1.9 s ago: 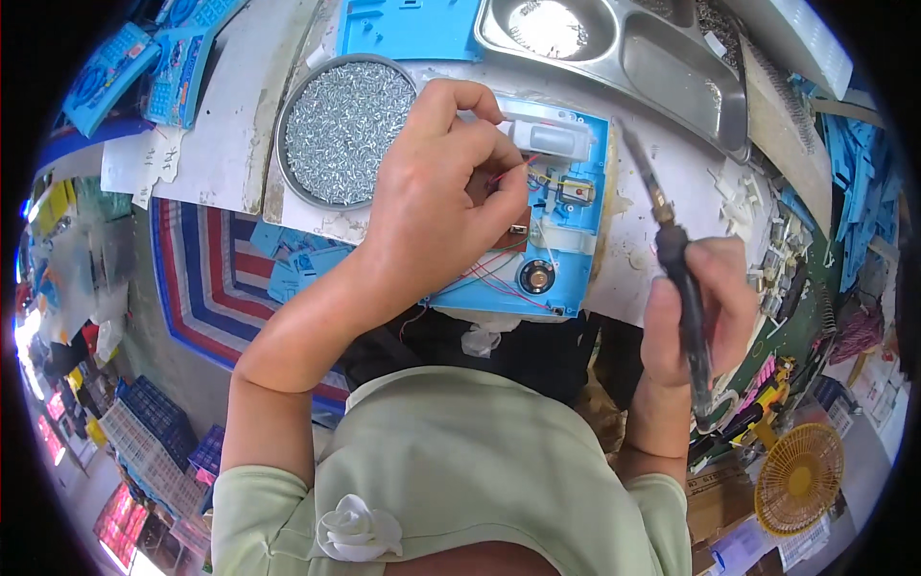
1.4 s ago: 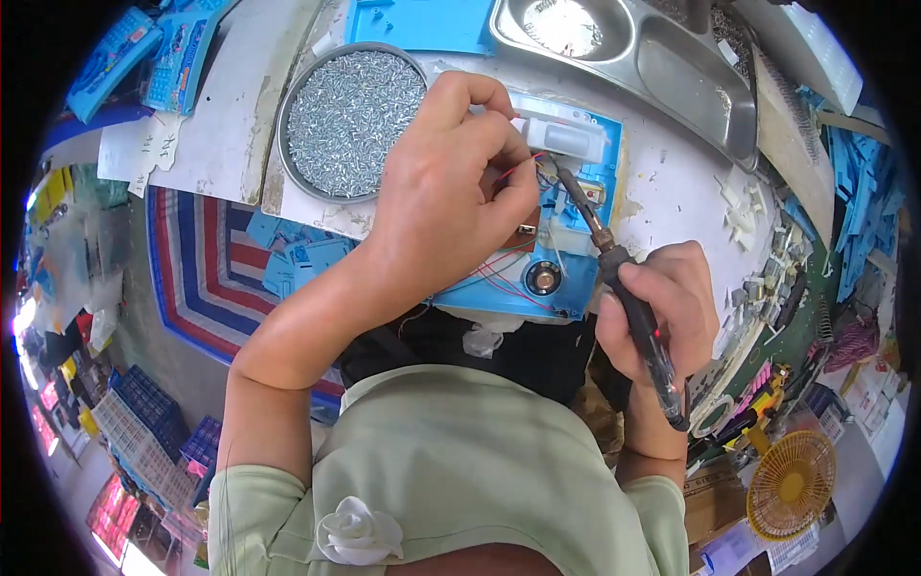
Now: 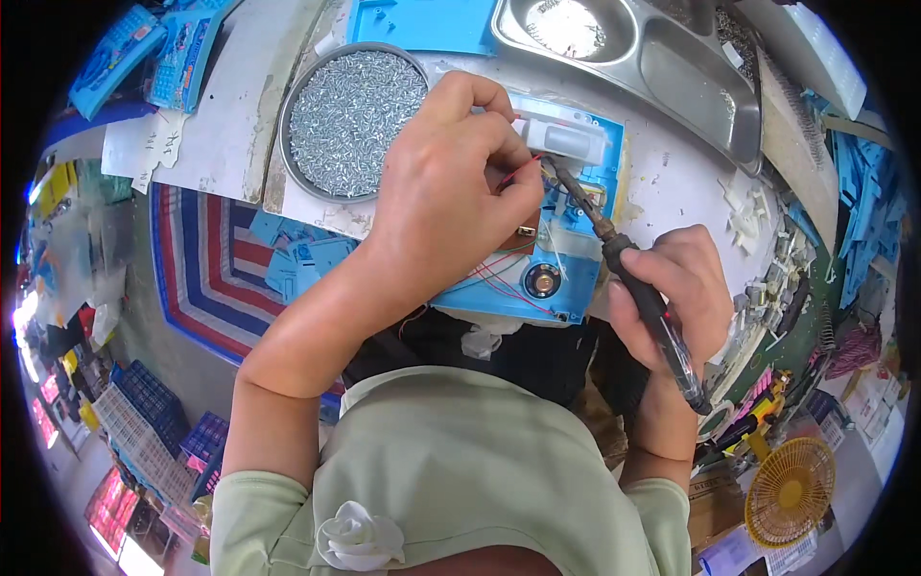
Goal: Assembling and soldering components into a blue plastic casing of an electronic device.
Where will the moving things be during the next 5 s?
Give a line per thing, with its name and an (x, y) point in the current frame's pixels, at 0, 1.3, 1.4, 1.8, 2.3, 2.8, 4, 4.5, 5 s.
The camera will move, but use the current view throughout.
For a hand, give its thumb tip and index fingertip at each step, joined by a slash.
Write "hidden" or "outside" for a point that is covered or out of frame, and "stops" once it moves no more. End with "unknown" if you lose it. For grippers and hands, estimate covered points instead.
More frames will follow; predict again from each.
soldering iron: (625, 261) (638, 273) (635, 272) (631, 267) (624, 259) (624, 255) (638, 271) (639, 271) (717, 270)
left hand: (523, 169)/(512, 162) (517, 158)/(510, 156) (517, 161)/(511, 160) (521, 163)/(510, 162) (521, 165)/(510, 161) (520, 159)/(510, 156) (524, 166)/(512, 159) (519, 163)/(511, 161) (537, 245)/(561, 240)
right hand: (610, 275)/(631, 250) (620, 291)/(647, 262) (619, 286)/(646, 261) (616, 284)/(640, 257) (612, 271)/(633, 245) (611, 269)/(634, 242) (623, 288)/(650, 261) (624, 287)/(652, 261) (671, 300)/(726, 256)

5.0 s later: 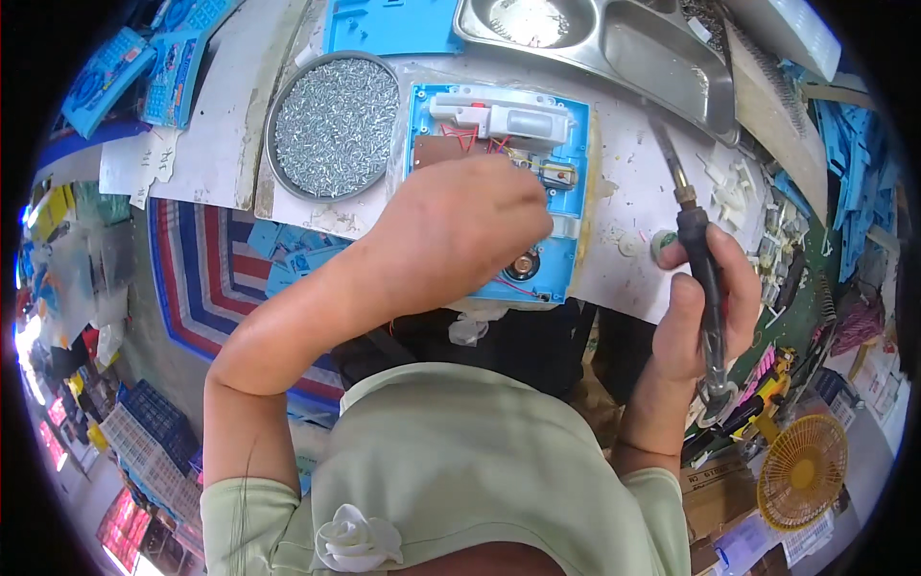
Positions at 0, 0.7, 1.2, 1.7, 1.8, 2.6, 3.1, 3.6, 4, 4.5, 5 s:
soldering iron: (695, 238) (650, 220) (618, 320) (610, 312) (613, 315) (618, 320) (617, 319) (662, 336) (732, 350) hidden hidden
left hand: (514, 230)/(535, 222) (519, 220)/(525, 211) (503, 241)/(515, 228) (505, 242)/(516, 229) (505, 242)/(515, 229) (504, 248)/(515, 238) (501, 253)/(516, 243) (496, 247)/(509, 237) (477, 239)/(500, 229) (468, 218)/(497, 201) (450, 219)/(475, 211)
right hand: (651, 272)/(703, 223) (607, 252)/(643, 209) (614, 333)/(619, 310) (605, 327)/(611, 301) (609, 331)/(616, 304) (611, 335)/(620, 309) (612, 334)/(621, 308) (657, 351)/(670, 327) (733, 357)/(743, 340) (825, 349)/(819, 340) (518, 275)/(547, 266)

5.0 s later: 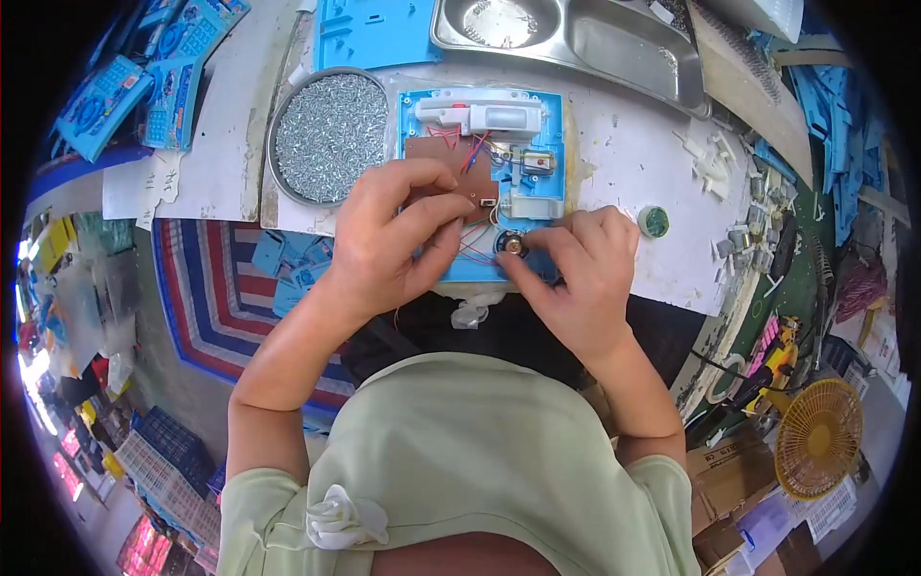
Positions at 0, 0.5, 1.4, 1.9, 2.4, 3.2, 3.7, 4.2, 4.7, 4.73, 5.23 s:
left hand: (441, 213)/(463, 202) (488, 188)/(509, 168) (501, 165)/(510, 155) (514, 173)/(522, 158) (515, 179)/(525, 163) (509, 168)/(522, 148) (491, 167)/(509, 149) (487, 184)/(497, 161) (523, 190)/(532, 134) (540, 210)/(551, 131) (322, 157)/(430, 36)
right hand: (511, 261)/(536, 248) (544, 171)/(570, 170) (556, 164)/(574, 175) (558, 170)/(573, 174) (566, 169)/(577, 167) (547, 161)/(564, 165) (822, 104)/(825, 107) (860, 150)/(862, 157) unknown

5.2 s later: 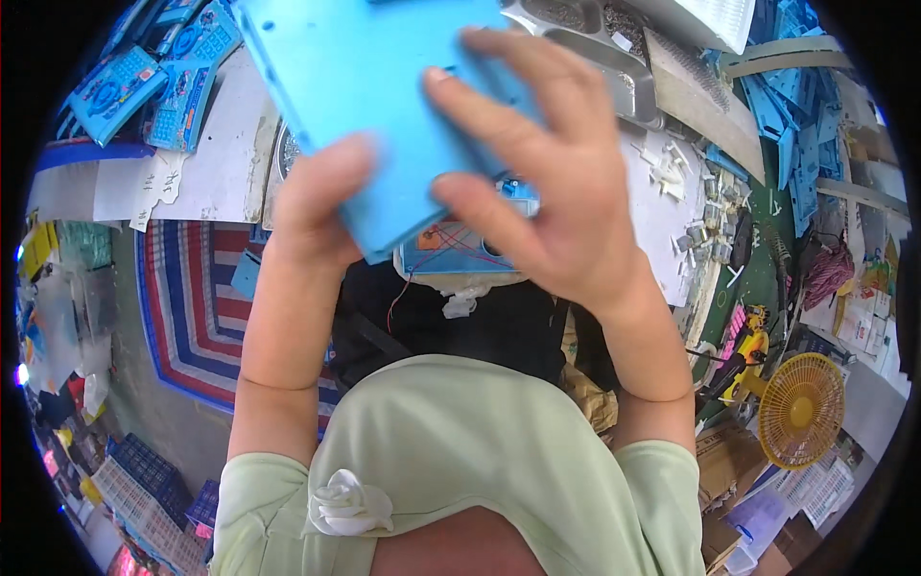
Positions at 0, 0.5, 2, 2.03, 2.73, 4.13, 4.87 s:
blue plastic back cover: (396, 101) (488, 183) (467, 193) stops
left hand: (380, 132)/(444, 61) (455, 196)/(425, 113) (409, 243)/(394, 197) (407, 242)/(394, 197) (326, 176)/(318, 172) (402, 139)/(389, 140) (400, 143)/(389, 143)
right hand: (474, 123)/(488, 45) (534, 226)/(560, 169) (526, 244)/(527, 203) (526, 243)/(525, 203) (526, 215)/(522, 192) (520, 89)/(514, 75) (366, 111)/(362, 105)

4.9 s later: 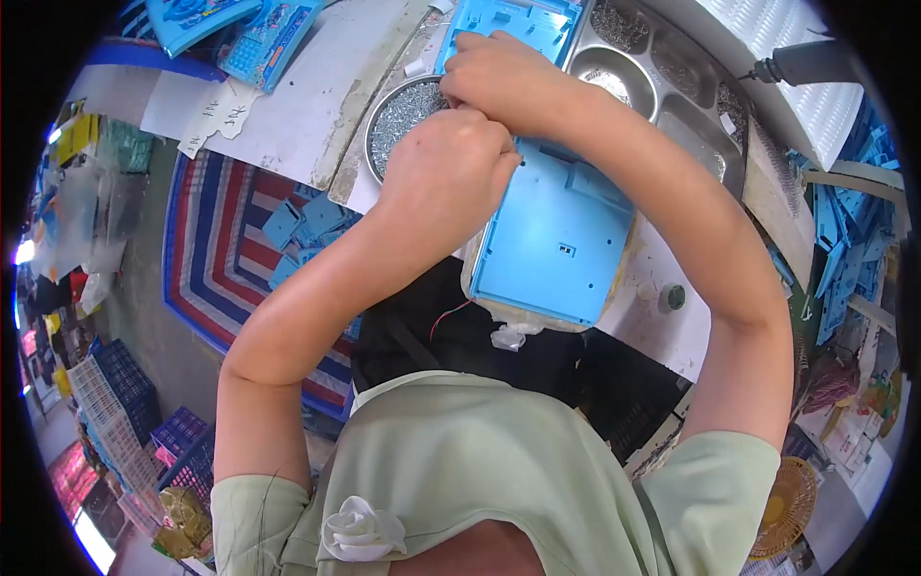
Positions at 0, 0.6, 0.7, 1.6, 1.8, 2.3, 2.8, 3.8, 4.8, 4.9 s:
electric screwdriver: (817, 63) (817, 63) (817, 63) hidden hidden hidden hidden hidden (778, 369) (771, 363)
small silver screw: hidden (634, 217) (633, 218) (641, 276) (605, 308) (598, 310) (585, 286) hidden hidden hidden
left hand: (508, 160)/(495, 155) (491, 163)/(496, 169) (493, 163)/(496, 168) (593, 243)/(614, 225) (594, 300)/(601, 301) (573, 294)/(567, 300) (518, 240)/(511, 245) (497, 257)/(501, 253) (562, 314)/(546, 294) (561, 313)/(545, 292)
right hand: (473, 108)/(469, 101) (637, 225)/(645, 219) (636, 228)/(645, 222) (637, 286)/(652, 276) (600, 308)/(621, 299) (598, 312)/(615, 299) (591, 298)/(598, 286) (644, 238)/(659, 221) (761, 431)/(774, 348) (756, 417)/(767, 335)

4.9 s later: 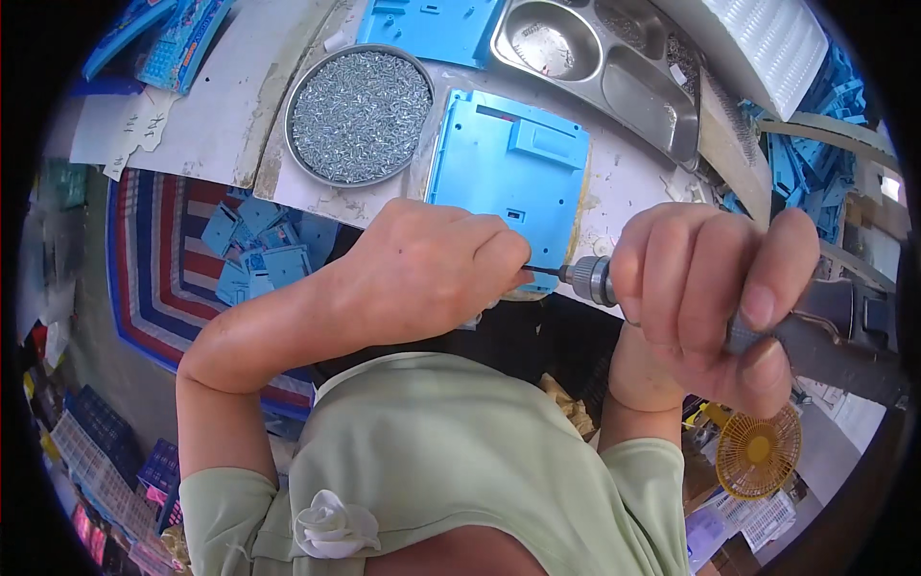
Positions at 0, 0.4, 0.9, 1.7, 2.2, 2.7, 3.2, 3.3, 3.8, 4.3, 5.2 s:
electric screwdriver: (763, 325) (776, 339) (767, 340) (715, 372) (702, 373) (745, 274) (744, 147) (740, 140) (741, 221) (710, 121) (604, 47)
left hand: (519, 285)/(497, 264) (519, 280)/(523, 263) (523, 283)/(522, 268) (478, 206)/(464, 205) (493, 233)/(493, 232) (497, 235)/(500, 224) (495, 251)/(498, 237) (495, 251)/(498, 237) (485, 218)/(493, 203) (433, 175)/(424, 160) (468, 235)/(462, 230)
right hand: (763, 396)/(768, 303) (784, 415)/(794, 327) (764, 417)/(778, 328) (660, 373)/(676, 326) (609, 366)/(637, 355) (669, 269)/(690, 267) (674, 109)/(678, 115) (662, 100)/(668, 107) (771, 344)/(745, 231) (757, 145)/(691, 82) (469, 36)/(497, 58)

